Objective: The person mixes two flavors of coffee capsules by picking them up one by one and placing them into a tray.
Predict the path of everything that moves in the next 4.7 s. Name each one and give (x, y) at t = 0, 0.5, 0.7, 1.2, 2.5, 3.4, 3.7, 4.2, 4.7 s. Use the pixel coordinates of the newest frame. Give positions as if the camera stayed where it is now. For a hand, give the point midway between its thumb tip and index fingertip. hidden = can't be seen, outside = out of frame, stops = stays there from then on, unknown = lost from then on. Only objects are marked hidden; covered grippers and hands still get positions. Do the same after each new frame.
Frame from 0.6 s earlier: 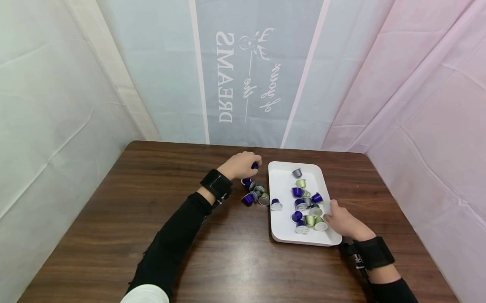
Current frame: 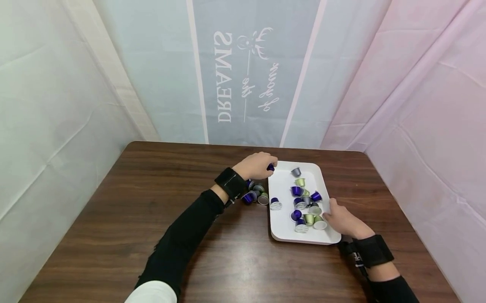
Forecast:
purple coffee capsule: (270, 167) (283, 174) (287, 177) (293, 183) (284, 190) stops
left hand: (278, 170) (291, 178) (294, 180) (298, 186) (294, 186) (261, 176) (254, 178) (250, 178) (248, 176)

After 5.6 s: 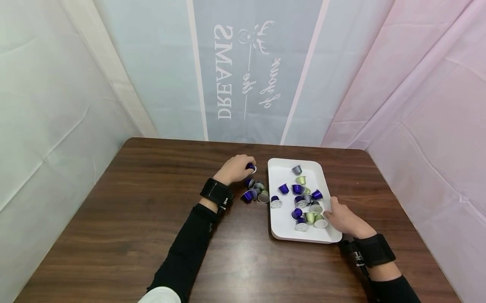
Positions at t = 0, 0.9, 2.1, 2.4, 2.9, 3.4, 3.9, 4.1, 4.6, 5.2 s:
purple coffee capsule: (251, 167) (271, 176) (290, 200) (291, 203) (292, 205) (286, 213) stops
left hand: (258, 169) (278, 178) (296, 203) (297, 206) (298, 209) (297, 207) (281, 186) (270, 179) (259, 179) (254, 179)

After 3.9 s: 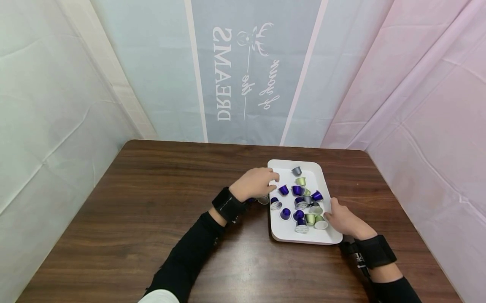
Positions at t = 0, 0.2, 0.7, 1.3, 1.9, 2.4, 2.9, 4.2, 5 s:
purple coffee capsule: hidden hidden hidden (248, 178) (253, 175) (261, 176) (271, 172) (286, 172) (289, 174)
left hand: (281, 187) (270, 180) (259, 180) (253, 180) (260, 176) (268, 177) (277, 174) (292, 171) (295, 174)

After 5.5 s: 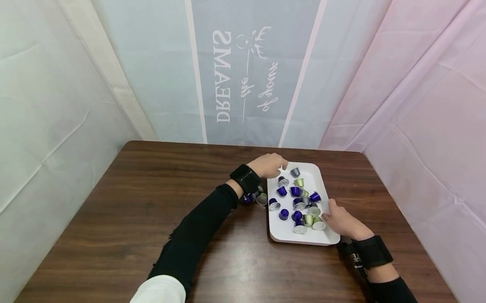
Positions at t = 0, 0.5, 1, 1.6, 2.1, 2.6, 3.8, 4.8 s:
purple coffee capsule: (247, 199) (247, 199) (246, 198) (246, 195) (234, 180) (228, 168) (258, 165) (284, 169)
left hand: (287, 171) (261, 176) (254, 197) (250, 199) (239, 184) (236, 170) (266, 168) (292, 172)

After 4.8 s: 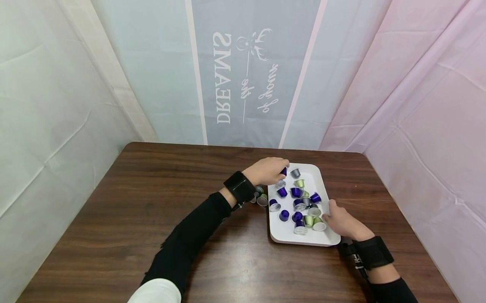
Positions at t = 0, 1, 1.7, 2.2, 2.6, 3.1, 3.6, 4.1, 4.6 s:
purple coffee capsule: (284, 171) (294, 179) (295, 181) (285, 188) stops
gray coffee capsule: (253, 199) (253, 199) (253, 199) (253, 199) (253, 199) (253, 199) (250, 198) (242, 196) (239, 180)
left hand: (292, 173) (301, 182) (302, 183) (301, 181) (282, 175) (263, 191) (255, 203) (246, 199) (244, 182)

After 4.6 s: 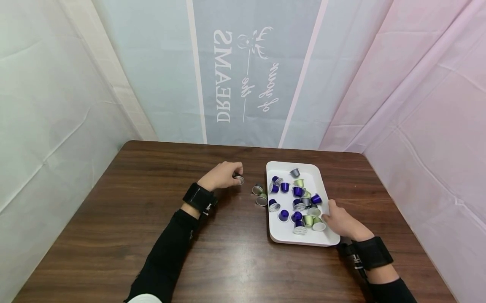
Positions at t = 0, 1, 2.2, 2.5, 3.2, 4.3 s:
gray coffee capsule: (238, 178) (258, 172) (285, 190) (287, 194) (289, 199) (289, 203)
left hand: (244, 181) (265, 173) (292, 193) (294, 197) (297, 202) (291, 195)

